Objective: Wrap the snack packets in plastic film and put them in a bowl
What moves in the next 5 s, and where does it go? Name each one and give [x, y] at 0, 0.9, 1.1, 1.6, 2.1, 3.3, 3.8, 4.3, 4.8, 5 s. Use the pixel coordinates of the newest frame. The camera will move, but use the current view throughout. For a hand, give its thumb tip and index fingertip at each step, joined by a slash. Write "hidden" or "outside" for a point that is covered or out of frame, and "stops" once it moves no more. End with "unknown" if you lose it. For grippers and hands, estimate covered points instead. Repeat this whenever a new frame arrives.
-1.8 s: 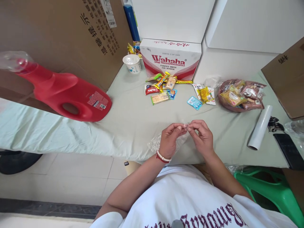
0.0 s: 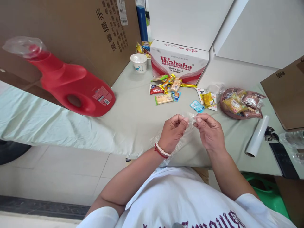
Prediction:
clear plastic film sheet: [183, 132] [181, 111] [175, 115] [176, 128] [176, 137] [180, 136] [181, 141] [164, 131] [176, 134] [183, 127]
brown bowl of wrapped snacks: [241, 104] [241, 104] [241, 104] [241, 104] [243, 101] [271, 86] [265, 87] [265, 87] hidden hidden
left hand: [192, 118]/[185, 126] [182, 119]/[182, 125] [172, 129]/[172, 129] [171, 128]/[168, 130] [170, 147]/[168, 149] [167, 137]/[165, 141] [160, 130]/[161, 132] [138, 132]/[139, 134] [176, 127]/[165, 114] [180, 125]/[176, 123]
right hand: [196, 120]/[195, 119] [188, 107]/[189, 109] [189, 115]/[189, 118] [203, 127]/[202, 125] [230, 115]/[232, 113] [249, 93]/[248, 92] [180, 130]/[184, 120] [187, 119]/[192, 112] [187, 117]/[191, 110] [188, 116]/[191, 110]

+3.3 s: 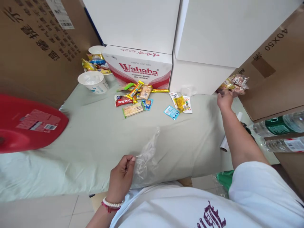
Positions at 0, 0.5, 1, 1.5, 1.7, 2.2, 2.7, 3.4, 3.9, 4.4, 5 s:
clear plastic film sheet: [146, 157] [145, 166] [129, 154] [142, 156] [152, 144] [150, 150] [145, 131] [147, 131] [145, 143] [144, 150] [144, 150]
brown bowl of wrapped snacks: [234, 85] [226, 89] [226, 89] hidden hidden hidden hidden hidden hidden hidden hidden
tan cracker packet: [145, 92] [145, 92] [145, 92] [145, 92] [145, 92] [145, 92] [145, 92] [145, 92] [145, 92] [145, 91] [147, 140]
left hand: [135, 158]/[135, 162] [124, 153]/[127, 153] [98, 160]/[101, 160] [144, 144]/[130, 131] [152, 139]/[148, 136] [157, 128]/[154, 132] [123, 127]/[122, 128] [138, 133]/[139, 123] [138, 147]/[134, 130] [141, 152]/[136, 133] [142, 155]/[135, 133]
right hand: [218, 93]/[218, 91] [151, 145]/[157, 131] [158, 131]/[165, 120] [158, 128]/[162, 119] [159, 127]/[162, 119] [155, 127]/[162, 120] [171, 113]/[174, 112] [174, 124]/[176, 114] [168, 155]/[164, 147] [142, 96]/[150, 88] [154, 141]/[141, 136]

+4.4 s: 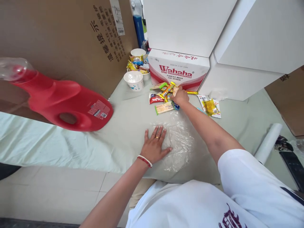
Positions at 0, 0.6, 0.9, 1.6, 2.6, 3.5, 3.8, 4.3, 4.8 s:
clear plastic film sheet: [177, 143] [177, 143] [177, 143] [177, 143] [177, 143] [184, 148] [183, 143] [182, 140] [177, 131]
tan cracker packet: [176, 91] [176, 138] [180, 141] [180, 139] hidden hidden hidden hidden [180, 138]
blue snack packet: [176, 106] [176, 106] [176, 106] [180, 102] [176, 142] [180, 137] [180, 138] [181, 135] [179, 130]
left hand: [171, 148]/[166, 130] [171, 151]/[165, 129] [167, 152]/[161, 131] [167, 154]/[161, 132] [166, 156]/[161, 132] [167, 172]/[171, 151] [163, 161]/[165, 142] [167, 154]/[171, 146] [157, 136]/[157, 141]
right hand: [173, 96]/[180, 88] [184, 140]/[172, 133] [184, 141]/[176, 132] [186, 104]/[184, 105] [182, 146]/[172, 136] [203, 154]/[198, 154] [203, 145]/[199, 147] [200, 137]/[197, 139] [194, 128]/[196, 130]

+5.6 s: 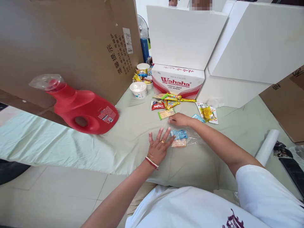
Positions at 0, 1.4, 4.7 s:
clear plastic film sheet: [181, 136] [175, 138] [230, 110]
tan cracker packet: [179, 143] hidden [230, 111]
blue snack packet: [179, 135] [175, 136] [229, 106]
white paper cup: [139, 90] [139, 90] [161, 110]
left hand: [162, 143]/[176, 136] [164, 142]/[166, 141] [157, 119]/[157, 119]
right hand: [169, 122]/[173, 125] [179, 151]/[168, 148] [231, 140]/[230, 133]

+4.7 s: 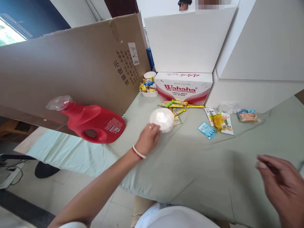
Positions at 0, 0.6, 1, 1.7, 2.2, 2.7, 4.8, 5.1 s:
white paper cup: [162, 120] [182, 160] [174, 158] [172, 163] [173, 163] [177, 164] hidden hidden
crumpled white tissue: [162, 118] [199, 120] [237, 122] [217, 110] [223, 116] stops
white square bowl: [149, 92] [149, 92] [149, 92] [149, 92] [149, 92] [149, 92] [146, 121] [181, 106]
bunch of assorted snack packets: [148, 86] [148, 86] [148, 86] [148, 86] [148, 86] [148, 86] [147, 115] [174, 100]
light blue sachet: [207, 130] [207, 130] [207, 130] [207, 130] [206, 130] [194, 127] stops
yellow and white snack packets: [219, 121] [219, 121] [219, 121] [193, 121] [192, 122] [185, 122] [184, 125] [184, 125]
left hand: [159, 130]/[160, 129] [174, 169]/[181, 168] [170, 167]/[174, 168] [164, 174]/[169, 174] [166, 174]/[171, 174] [169, 175]/[176, 175] [145, 133]/[146, 131] [165, 113]/[164, 117]
right hand: [248, 163]/[248, 153] [179, 155]/[178, 156] [233, 124]/[234, 120] [212, 112]/[213, 110] [212, 120]/[215, 115] [197, 121]/[194, 119] [248, 178]/[245, 172] [246, 177]/[242, 173]

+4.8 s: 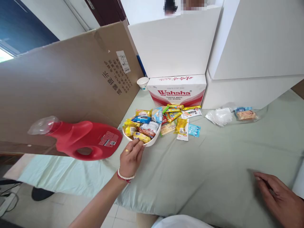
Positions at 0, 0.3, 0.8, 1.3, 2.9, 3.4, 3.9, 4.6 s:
white square bowl: [143, 132] [177, 114] [201, 119] [302, 147] [267, 135] stops
bunch of assorted snack packets: [143, 125] [169, 106] [183, 117] stops
white paper cup: [143, 83] [143, 83] [143, 83] [143, 83] [148, 105] [189, 176] [185, 185] [221, 205]
crumpled white tissue: hidden hidden hidden hidden [148, 108] [164, 128] [194, 165] [219, 114]
left hand: [142, 146]/[143, 143] [161, 123]/[160, 126] [190, 129]/[191, 128] [204, 169]/[204, 167] [149, 120]/[152, 119] [183, 198]/[196, 195] [176, 198]/[188, 195] [198, 217]/[210, 215]
right hand: [256, 182]/[252, 175] [254, 182]/[249, 176] [259, 181]/[254, 170] [300, 180]/[293, 176] [228, 172]/[225, 165] [187, 177]/[180, 165] [200, 165]/[194, 153] [240, 224]/[225, 215]

